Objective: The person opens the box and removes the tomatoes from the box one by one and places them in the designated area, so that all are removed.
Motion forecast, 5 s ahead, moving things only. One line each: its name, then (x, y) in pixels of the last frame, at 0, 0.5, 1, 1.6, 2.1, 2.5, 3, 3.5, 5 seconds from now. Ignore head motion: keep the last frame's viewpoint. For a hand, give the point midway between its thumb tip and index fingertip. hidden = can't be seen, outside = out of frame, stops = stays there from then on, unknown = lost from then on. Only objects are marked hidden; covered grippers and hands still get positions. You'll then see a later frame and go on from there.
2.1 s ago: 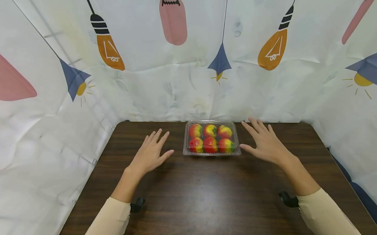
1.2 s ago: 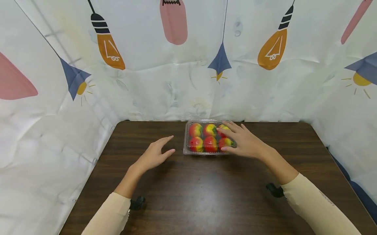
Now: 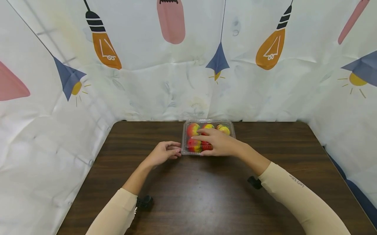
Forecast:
right hand: (190, 148) (185, 153) (182, 157) (181, 157) (180, 157) (180, 155) (179, 153) stops

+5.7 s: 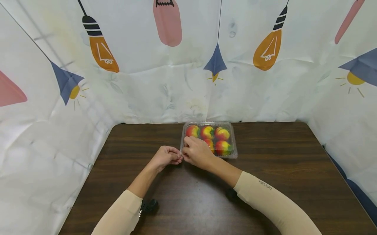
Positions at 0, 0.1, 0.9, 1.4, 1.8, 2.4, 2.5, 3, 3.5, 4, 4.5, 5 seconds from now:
left hand: (174, 158) (175, 157) (174, 157) (172, 155) (167, 149) (168, 143) (170, 142) (183, 143) (198, 147) (211, 152) (220, 157) (226, 158)
right hand: (178, 154) (178, 154) (179, 157) (187, 155) (198, 152) (212, 148) (215, 147) (226, 148) (232, 150) (236, 152) (233, 155) (232, 157)

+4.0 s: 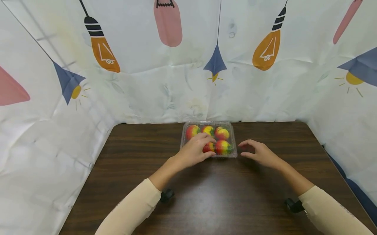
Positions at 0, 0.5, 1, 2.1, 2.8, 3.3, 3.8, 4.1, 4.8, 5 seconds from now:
left hand: (211, 151) (220, 156) (225, 157) stops
right hand: (236, 151) (232, 154) (231, 156) stops

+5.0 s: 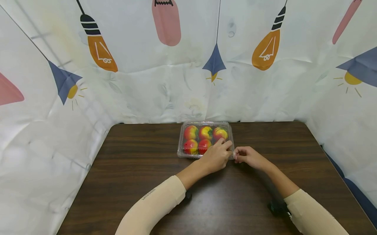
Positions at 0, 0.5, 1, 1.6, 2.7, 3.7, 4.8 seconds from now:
left hand: (227, 156) (227, 157) (227, 151) (218, 141) (189, 116) (179, 101) (175, 108)
right hand: (230, 160) (230, 159) (230, 160) (230, 160) (231, 160) (231, 160) (237, 149)

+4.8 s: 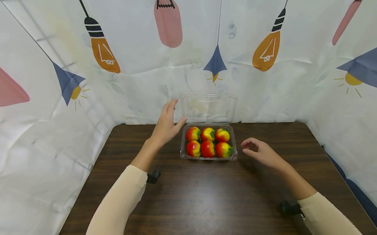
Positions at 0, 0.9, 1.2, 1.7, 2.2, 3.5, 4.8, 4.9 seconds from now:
left hand: (176, 109) (176, 130) (177, 136) (176, 141) (177, 144) (178, 148) stops
right hand: (238, 149) (232, 143) (229, 144) (225, 145) (222, 146) (214, 151) stops

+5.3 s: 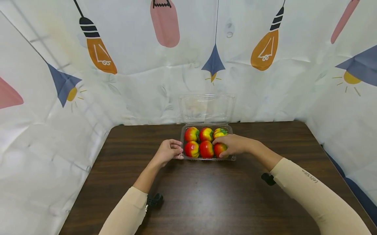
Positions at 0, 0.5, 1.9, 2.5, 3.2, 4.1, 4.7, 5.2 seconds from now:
red and yellow tomato: (221, 149) (222, 149) (227, 145) (232, 141) (237, 139) (248, 132) (251, 126) (250, 123)
right hand: (211, 153) (211, 152) (216, 148) (222, 144) (229, 141) (241, 133) (244, 126) (242, 122)

